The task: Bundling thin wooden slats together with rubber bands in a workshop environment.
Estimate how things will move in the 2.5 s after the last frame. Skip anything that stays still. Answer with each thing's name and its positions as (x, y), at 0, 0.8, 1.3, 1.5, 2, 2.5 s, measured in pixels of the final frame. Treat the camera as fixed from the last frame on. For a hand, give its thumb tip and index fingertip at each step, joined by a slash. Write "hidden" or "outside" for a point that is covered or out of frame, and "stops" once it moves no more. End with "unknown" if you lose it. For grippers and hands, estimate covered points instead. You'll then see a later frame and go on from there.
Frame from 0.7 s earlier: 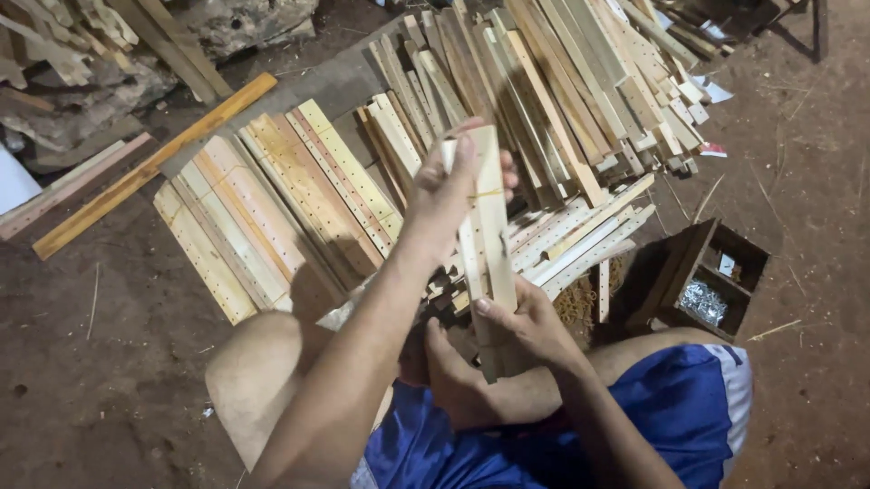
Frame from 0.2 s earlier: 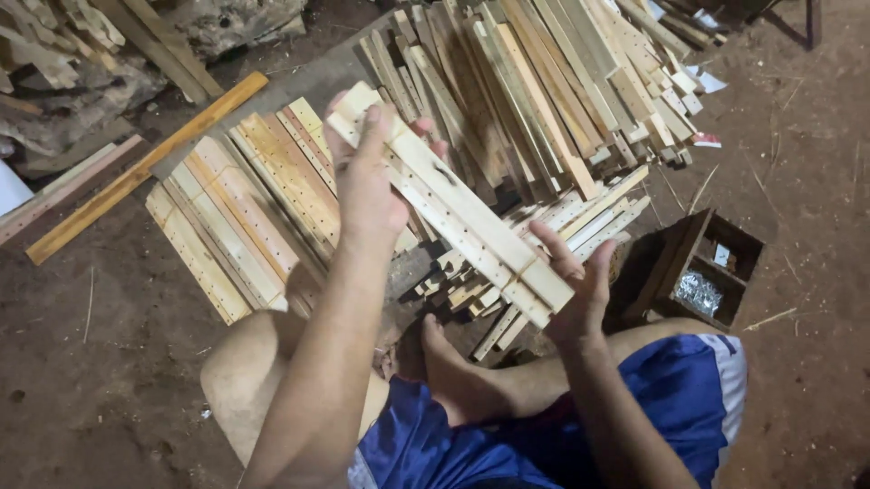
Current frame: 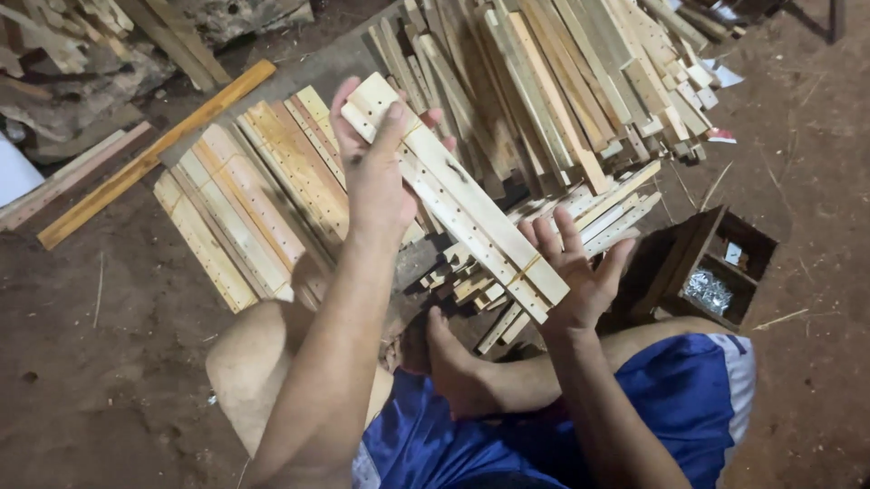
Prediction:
rubber-banded bundle of pale wooden slats: (455, 198) (445, 205) (451, 210) (458, 214) (438, 205) (440, 212)
left hand: (393, 115)/(348, 84) (378, 104)/(364, 85) (418, 94)/(414, 67) (408, 94)/(462, 118) (392, 104)/(367, 73) (378, 99)/(376, 79)
right hand: (634, 249)/(557, 216) (613, 270)/(543, 230) (512, 277)/(483, 273) (502, 275)/(497, 309) (561, 276)/(507, 273) (583, 271)/(520, 252)

